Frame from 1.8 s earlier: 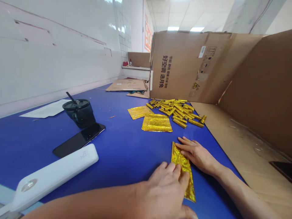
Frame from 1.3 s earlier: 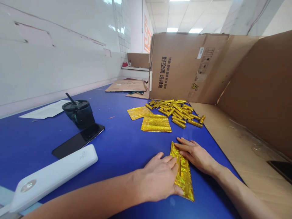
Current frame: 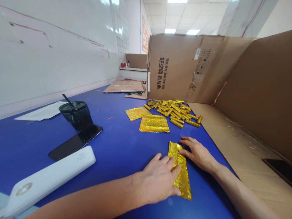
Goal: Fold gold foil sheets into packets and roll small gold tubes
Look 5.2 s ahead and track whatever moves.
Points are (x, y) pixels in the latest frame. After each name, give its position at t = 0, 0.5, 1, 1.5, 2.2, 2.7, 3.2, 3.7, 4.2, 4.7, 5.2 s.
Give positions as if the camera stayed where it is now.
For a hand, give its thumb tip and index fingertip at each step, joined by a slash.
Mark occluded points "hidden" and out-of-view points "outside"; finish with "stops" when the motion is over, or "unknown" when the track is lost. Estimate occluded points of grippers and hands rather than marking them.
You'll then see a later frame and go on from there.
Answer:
left hand: (184, 194)/(180, 169) (184, 193)/(180, 164) (184, 193)/(181, 165) (184, 193)/(180, 167) (183, 192)/(180, 167) (182, 192)/(181, 167) (182, 193)/(180, 168) (183, 193)/(181, 167) outside/(193, 180) (188, 215)/(193, 195) (184, 209)/(192, 195)
right hand: (180, 149)/(179, 142) (181, 149)/(179, 143) (182, 149)/(180, 143) (178, 149)/(176, 137) (176, 147)/(174, 139) (176, 147)/(175, 139) (175, 146)/(169, 138) (176, 135)/(169, 136) (177, 135)/(169, 136) (178, 134)/(169, 135) (164, 180)/(154, 158)

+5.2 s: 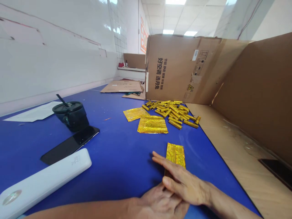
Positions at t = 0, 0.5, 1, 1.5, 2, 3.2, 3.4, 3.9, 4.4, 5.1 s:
left hand: (183, 213)/(191, 198) (187, 218)/(191, 199) outside/(190, 170) (181, 218)/(193, 198) (187, 211)/(193, 190) (193, 209)/(191, 165) outside/(193, 177) outside/(197, 196) stops
right hand: (163, 184)/(153, 161) (159, 144)/(160, 132) (159, 143)/(160, 131) unknown

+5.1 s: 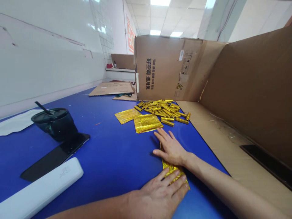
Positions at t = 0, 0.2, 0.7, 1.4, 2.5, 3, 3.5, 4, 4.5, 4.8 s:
left hand: (183, 212)/(191, 186) (183, 213)/(191, 187) outside/(191, 186) outside/(191, 186) (175, 198)/(181, 175) (176, 200)/(182, 172) (178, 202)/(182, 172) (177, 201)/(181, 173) (178, 204)/(181, 173) (180, 207)/(181, 171)
right hand: (155, 149)/(155, 132) (153, 144)/(154, 130) (155, 150)/(155, 134) (169, 148)/(168, 151) (185, 166)/(180, 166) (181, 167)/(175, 165) (179, 170)/(172, 163) (180, 175)/(172, 159) (196, 187)/(178, 173) (187, 175)/(183, 181)

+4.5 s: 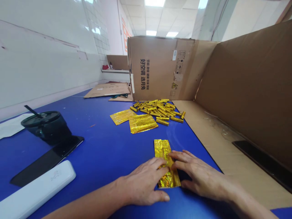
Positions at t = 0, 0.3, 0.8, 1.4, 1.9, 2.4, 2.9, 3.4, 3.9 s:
folded gold foil sheet: (166, 162) (165, 161) (165, 157) (167, 157) stops
left hand: (169, 203)/(173, 172) (170, 206)/(173, 170) (164, 171)/(171, 169) (163, 169)/(164, 166) (165, 168)/(162, 161) (163, 163)/(161, 166) (163, 159)/(162, 162) (160, 160)/(163, 158) (164, 158)/(164, 159)
right hand: (187, 185)/(170, 172) (178, 173)/(174, 179) (178, 168)/(179, 172) (179, 168)/(176, 168) (180, 166)/(177, 168) (178, 165)/(177, 168) (180, 166)/(177, 165) (178, 163)/(174, 162) (178, 164)/(174, 163)

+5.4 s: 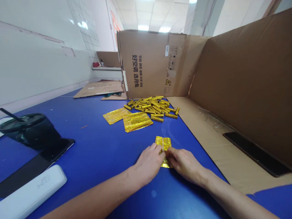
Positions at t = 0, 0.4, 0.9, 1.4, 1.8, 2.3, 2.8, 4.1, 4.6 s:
left hand: (159, 158)/(163, 158) (159, 158)/(164, 157) (169, 166)/(166, 157) (169, 166)/(167, 155) (168, 164)/(167, 155) (163, 163)/(167, 154) (154, 161)/(166, 153) (159, 162)/(172, 158) (158, 161)/(169, 156)
right hand: (172, 158)/(167, 159) (173, 158)/(169, 159) (172, 156)/(169, 157) (171, 156)/(164, 147) (172, 155)/(165, 148) (171, 155)/(164, 148) (171, 156)/(164, 148) (170, 164)/(165, 146) (170, 165)/(165, 147)

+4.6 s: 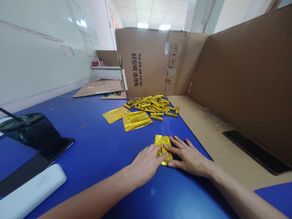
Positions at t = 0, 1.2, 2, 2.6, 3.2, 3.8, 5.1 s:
left hand: (158, 160)/(169, 155) (158, 161)/(168, 154) (159, 161)/(168, 154) (157, 160)/(167, 151) (166, 183)/(164, 164) (156, 160)/(156, 158) (159, 174)/(160, 168)

